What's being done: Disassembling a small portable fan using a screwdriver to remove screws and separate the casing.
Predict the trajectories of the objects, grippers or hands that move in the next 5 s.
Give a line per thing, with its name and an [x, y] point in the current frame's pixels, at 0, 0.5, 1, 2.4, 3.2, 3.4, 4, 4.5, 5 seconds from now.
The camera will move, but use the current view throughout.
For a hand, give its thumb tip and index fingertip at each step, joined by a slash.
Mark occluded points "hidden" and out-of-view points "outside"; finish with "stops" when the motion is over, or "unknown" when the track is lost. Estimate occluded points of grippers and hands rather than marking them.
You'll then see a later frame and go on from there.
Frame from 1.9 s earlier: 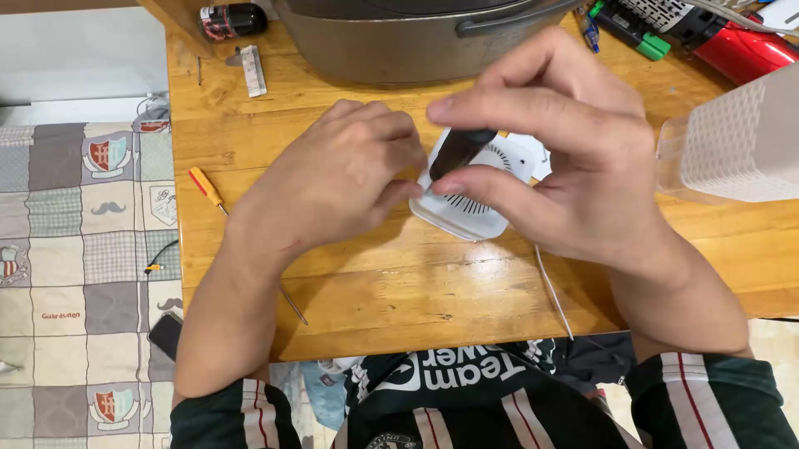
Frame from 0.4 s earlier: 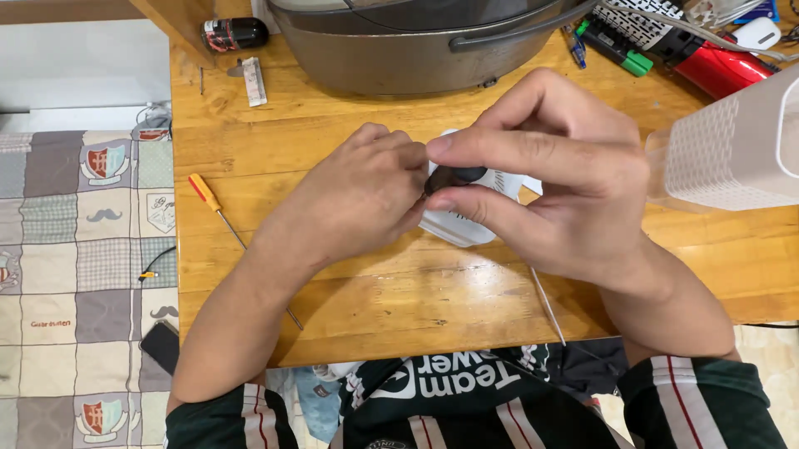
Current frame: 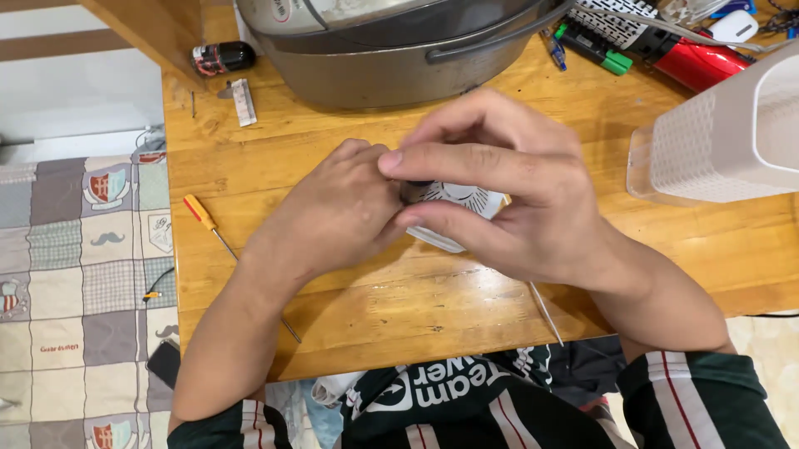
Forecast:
black-handled screwdriver: [416, 188] [444, 155] [646, 83] [561, 125] [638, 177] [616, 181] [576, 157] [586, 154] [545, 147]
white slotted cone fan cover: [459, 200] [448, 195] [459, 188] [480, 190] [325, 161] [332, 171] [326, 163] stops
black square fan: hidden hidden hidden hidden [448, 193] [441, 197] [528, 158] [532, 161] [489, 159]
white fan housing with cord: [447, 238] [445, 235] [449, 233] [454, 233] [441, 215] [436, 217] [451, 198] [455, 198] [463, 212]
left hand: [427, 216]/[393, 214] [410, 193]/[394, 204] [406, 188]/[387, 187] [472, 266]/[469, 167] [331, 217]/[314, 141] [349, 230]/[327, 152] [401, 252]/[422, 153] [418, 243]/[434, 165] [507, 268]/[472, 89]
right hand: [394, 215]/[390, 160] [450, 160]/[446, 143] [730, 21]/[686, 30] [549, 147]/[550, 143] [463, 265]/[428, 155] [456, 244]/[414, 143] [557, 208]/[506, 130] [567, 207]/[531, 129] [503, 207]/[497, 103]

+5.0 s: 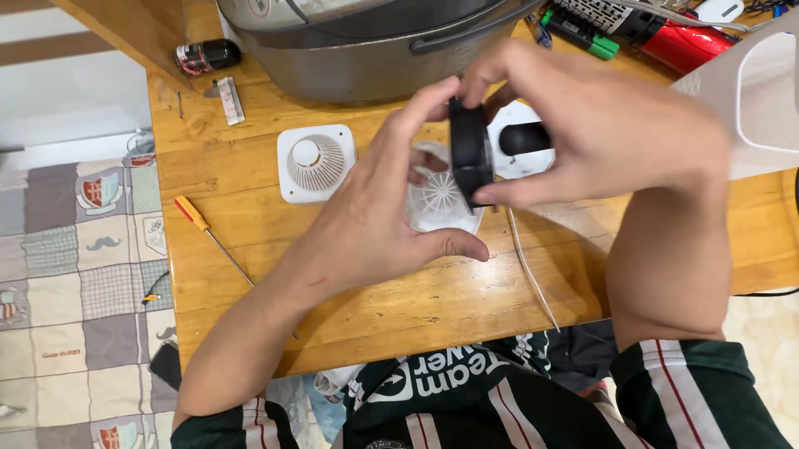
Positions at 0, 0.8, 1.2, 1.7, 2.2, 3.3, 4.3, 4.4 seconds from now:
black-handled screwdriver: [526, 138] [523, 143] [522, 149] [534, 153] [515, 147] [542, 163] [518, 241] [517, 241]
black square fan: [469, 152] [433, 154] [432, 153] [439, 161] [438, 155] [451, 164] [447, 233] [447, 231]
left hand: [490, 259]/[448, 83] [408, 176]/[419, 97] [414, 181]/[419, 94] [418, 179]/[425, 94] [443, 176]/[425, 91] [475, 236]/[439, 113] [457, 281]/[448, 211] [452, 280]/[448, 209]
right hand: [487, 199]/[477, 95] [501, 170]/[494, 138] [498, 179]/[493, 145] [503, 183]/[498, 149] [478, 187]/[478, 132] [471, 185]/[469, 155] [460, 250]/[466, 224] [459, 248]/[473, 227]

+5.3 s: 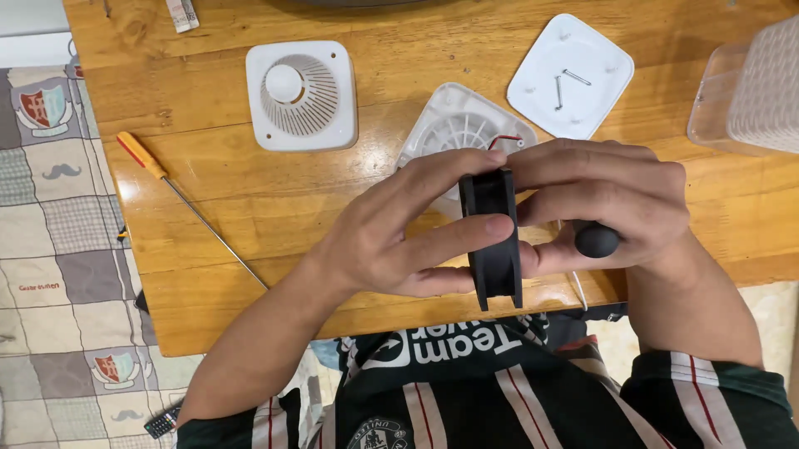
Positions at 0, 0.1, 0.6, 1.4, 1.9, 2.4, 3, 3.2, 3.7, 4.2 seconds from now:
black-handled screwdriver: [595, 238] [595, 239] [607, 235] [556, 193] [536, 184] [559, 182] stops
black square fan: [492, 238] [492, 239] [470, 225] [473, 158] [463, 169] [467, 168] [470, 167] [470, 167] [467, 163] [454, 155]
white fan housing with cord: [462, 135] [462, 135] [462, 135] [462, 135] [462, 135] [462, 135] [462, 167] [460, 166] stops
left hand: [503, 268]/[505, 217] [503, 276]/[509, 218] [483, 270]/[477, 211] [455, 218]/[442, 101] [440, 222]/[440, 115] [440, 213]/[441, 138] [438, 209]/[444, 139] [438, 209]/[442, 144] [437, 205]/[442, 136] [420, 188]/[428, 115]
right hand: [497, 260]/[527, 213] [502, 263]/[531, 219] [496, 249]/[535, 210] [470, 238]/[527, 115] [461, 236]/[491, 121] [486, 223]/[493, 144] [491, 211]/[496, 145] [492, 212]/[498, 149] [493, 206]/[500, 146] [490, 192]/[498, 149]

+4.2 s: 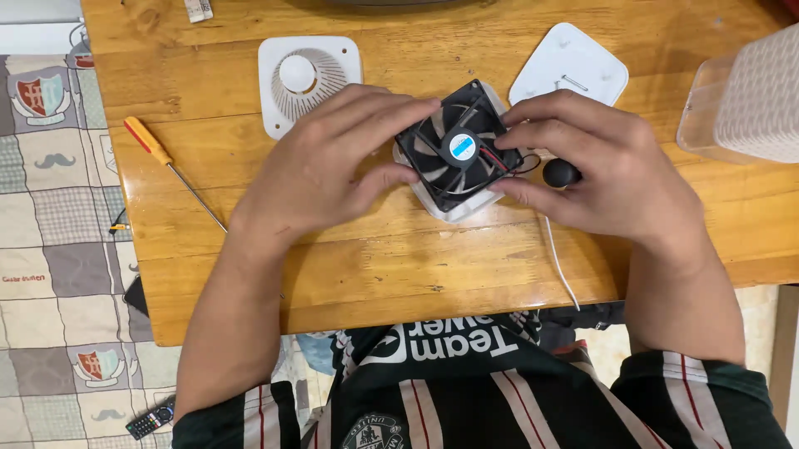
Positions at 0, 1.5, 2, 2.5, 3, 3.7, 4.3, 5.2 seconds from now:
black-handled screwdriver: [561, 172] [608, 157] [600, 156] [531, 171] [502, 173] [522, 173] stops
black square fan: [459, 147] [451, 137] [435, 139] [405, 136] [419, 150] [406, 163] [402, 167] [404, 160]
white fan housing with cord: [459, 160] [467, 142] [457, 136] [432, 136] [438, 147] [429, 164] [417, 168] [419, 163]
left hand: [426, 177]/[436, 107] [466, 207]/[453, 128] [451, 198]/[441, 134] [419, 202]/[411, 133] [423, 204]/[428, 145] [400, 224]/[418, 158] [375, 225]/[424, 160] [376, 211]/[432, 151]
right hand: [492, 185]/[501, 143] [524, 162]/[538, 152] [516, 169]/[527, 147] [489, 205]/[496, 175] [468, 218]/[465, 163] [466, 225]/[490, 172] [466, 212]/[491, 152] [466, 215]/[474, 154]

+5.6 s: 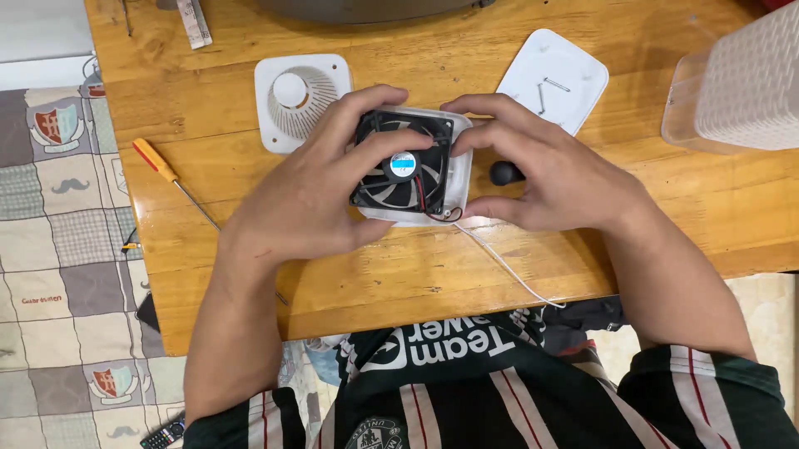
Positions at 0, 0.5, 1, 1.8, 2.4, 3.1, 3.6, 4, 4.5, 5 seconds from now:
black-handled screwdriver: [506, 172] [506, 174] [499, 175] [517, 168] [519, 152] [525, 151] stops
black square fan: [401, 162] [403, 170] [405, 171] [410, 156] [416, 133] [424, 141] [418, 142] [424, 147] stops
white fan housing with cord: [412, 166] [415, 170] [416, 174] [421, 157] [425, 131] [433, 132] [429, 131] [432, 134] stops
left hand: [383, 218]/[426, 145] [413, 221]/[430, 134] [377, 195]/[430, 123] [366, 158]/[404, 95] [362, 148]/[390, 74] [362, 149]/[395, 84] [361, 152]/[379, 78] [353, 151]/[382, 83] [387, 140]/[385, 79] [397, 138]/[379, 86]
right hand: [462, 218]/[459, 152] [462, 230]/[455, 156] [457, 239]/[460, 162] [467, 194]/[466, 161] [466, 181]/[477, 129] [490, 159]/[482, 127] [485, 155]/[480, 123] [487, 159]/[482, 131] [491, 159]/[484, 132] [497, 160]/[487, 135]

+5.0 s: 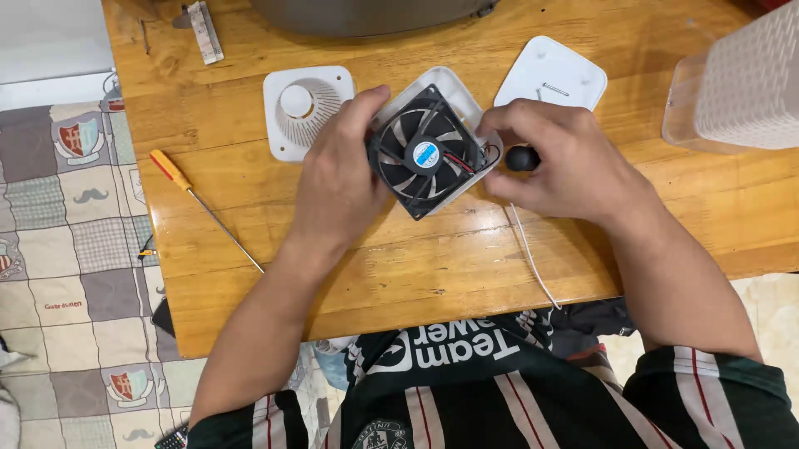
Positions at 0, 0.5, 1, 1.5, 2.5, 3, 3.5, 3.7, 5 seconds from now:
black-handled screwdriver: [522, 158] [521, 157] [520, 157] [522, 154] [524, 143] [530, 141] [561, 133] [559, 133] [538, 140]
white slotted cone fan cover: [307, 111] [307, 111] [307, 111] [307, 111] [307, 111] [307, 111] [307, 111] [307, 111] [287, 103]
black square fan: [424, 152] [428, 150] [437, 149] [435, 146] [442, 143] [444, 148] [440, 140] stops
left hand: [396, 143]/[377, 94] [388, 150]/[388, 101] [381, 162]/[398, 116] [373, 149]/[384, 100] [377, 153]/[391, 107] [379, 169]/[395, 110] [416, 200]/[408, 122] [414, 198]/[409, 124] [318, 160]/[272, 71]
right hand: [495, 163]/[483, 139] [498, 167]/[487, 142] [492, 175]/[489, 141] [491, 164]/[485, 136] [489, 166]/[487, 139] [493, 164]/[486, 134] [490, 156]/[498, 126] [485, 158]/[497, 130] [479, 194]/[477, 123]

